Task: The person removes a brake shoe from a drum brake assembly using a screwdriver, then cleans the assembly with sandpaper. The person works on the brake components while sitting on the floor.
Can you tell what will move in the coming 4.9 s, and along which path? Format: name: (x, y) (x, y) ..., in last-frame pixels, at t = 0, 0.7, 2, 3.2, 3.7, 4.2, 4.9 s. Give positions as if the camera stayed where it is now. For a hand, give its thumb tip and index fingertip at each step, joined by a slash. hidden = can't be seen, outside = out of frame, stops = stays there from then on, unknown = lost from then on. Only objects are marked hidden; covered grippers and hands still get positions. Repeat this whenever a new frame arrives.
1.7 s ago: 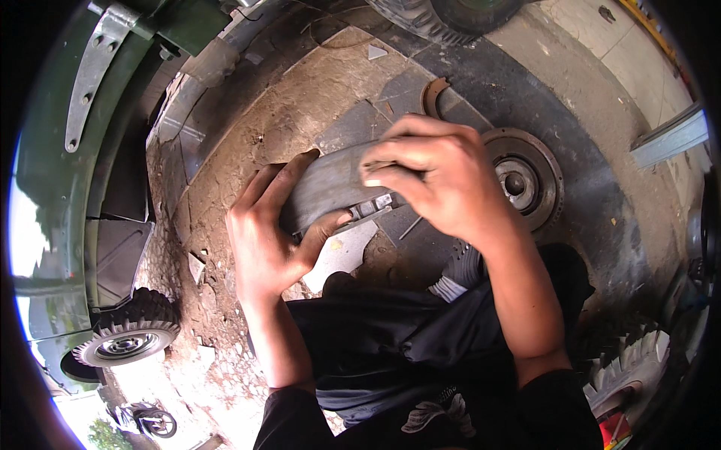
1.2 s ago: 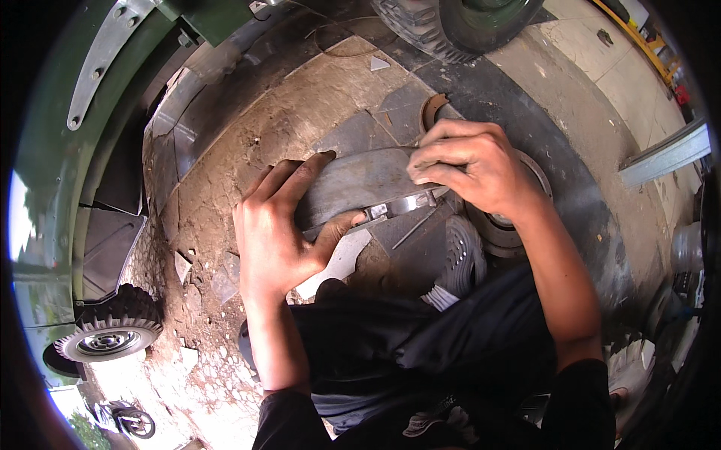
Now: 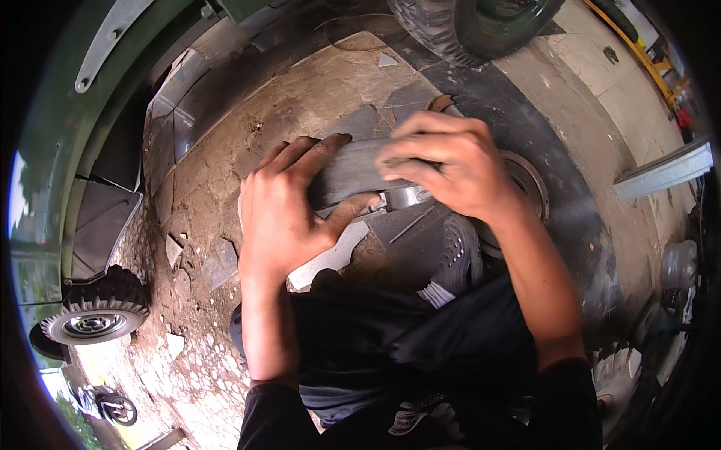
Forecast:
grey metal drum brake assembly: (349, 182) (373, 175) (375, 174) (375, 175) (373, 178) stops
reddish-brown sandpaper piece: (391, 164) (453, 147) (441, 153) (447, 152) (425, 158) (444, 164) (443, 168)
left hand: (378, 202)/(341, 144) (367, 200)/(332, 138) (368, 202)/(330, 138) (362, 202)/(329, 140) (361, 205)/(328, 142) stops
right hand: (404, 171)/(395, 159) (451, 157)/(444, 136) (436, 162)/(434, 155) (436, 165)/(434, 158) (421, 171)/(418, 161) (428, 174)/(425, 161) (436, 177)/(432, 165)

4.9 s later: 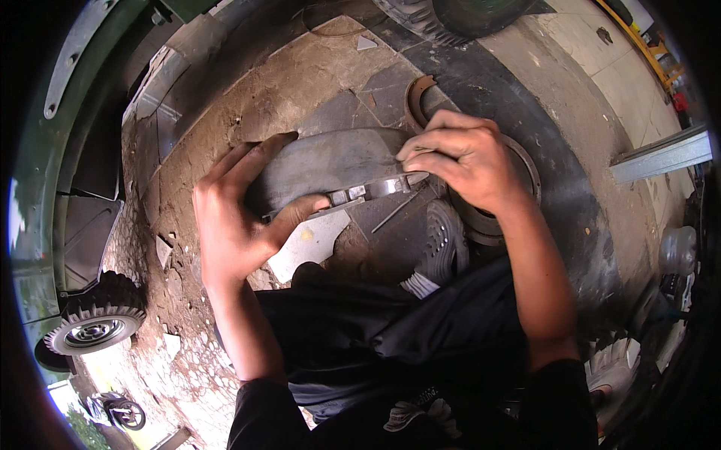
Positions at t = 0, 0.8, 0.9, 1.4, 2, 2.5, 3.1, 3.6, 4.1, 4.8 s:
grey metal drum brake assembly: (330, 173) (330, 174) (328, 173) (324, 167) (328, 164) (337, 160) (328, 159) (329, 163) stops
reddish-brown sandpaper piece: (415, 154) (394, 149) (395, 148) hidden hidden (419, 128) (411, 137) (400, 135) (416, 146) (419, 147)
left hand: (326, 203)/(284, 138) (330, 200)/(287, 139) (330, 200)/(286, 138) (325, 187)/(284, 130) (322, 182)/(282, 125) (314, 177)/(279, 119) (314, 169)/(278, 115) (313, 175)/(276, 120) (308, 176)/(275, 116) (304, 177)/(270, 117)
right hand: (408, 163)/(403, 151) (386, 150)/(388, 138) (384, 145)/(386, 133) (374, 138)/(378, 125) (376, 135)/(381, 123) (414, 139)/(412, 129) (400, 140)/(401, 135) (392, 146)/(391, 138) (400, 152)/(400, 141) (402, 153)/(401, 144)

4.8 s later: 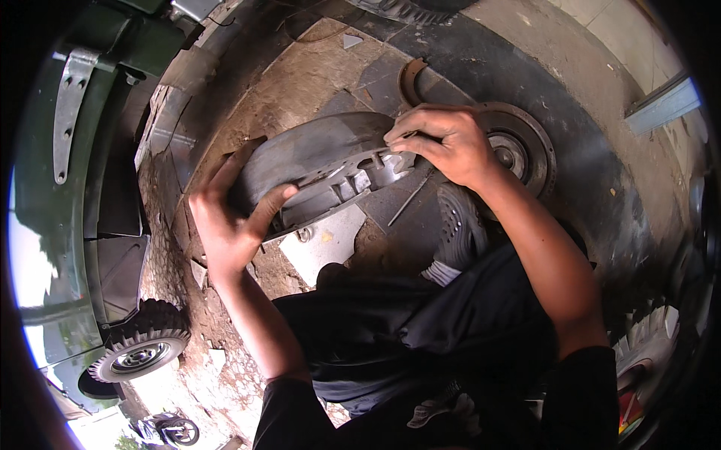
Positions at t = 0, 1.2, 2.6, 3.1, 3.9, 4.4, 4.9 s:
grey metal drum brake assembly: (317, 172) (317, 172) (296, 184) (293, 192) (308, 170) (315, 168) (327, 165)
reddish-brown sandpaper piece: (403, 136) (418, 112) (327, 138) (317, 148) (364, 129) (378, 130) (392, 127)
left hand: (296, 188)/(254, 140) (297, 183)/(258, 138) (325, 178)/(291, 144) (294, 171)/(279, 165) (331, 179)/(279, 128) (327, 176)/(278, 130) (314, 170)/(269, 126)
right hand: (388, 147)/(385, 137) (400, 117)/(403, 107) (326, 133)/(325, 86) (337, 108)/(322, 105) (377, 166)/(377, 102) (368, 179)/(392, 104) (370, 142)/(400, 115)

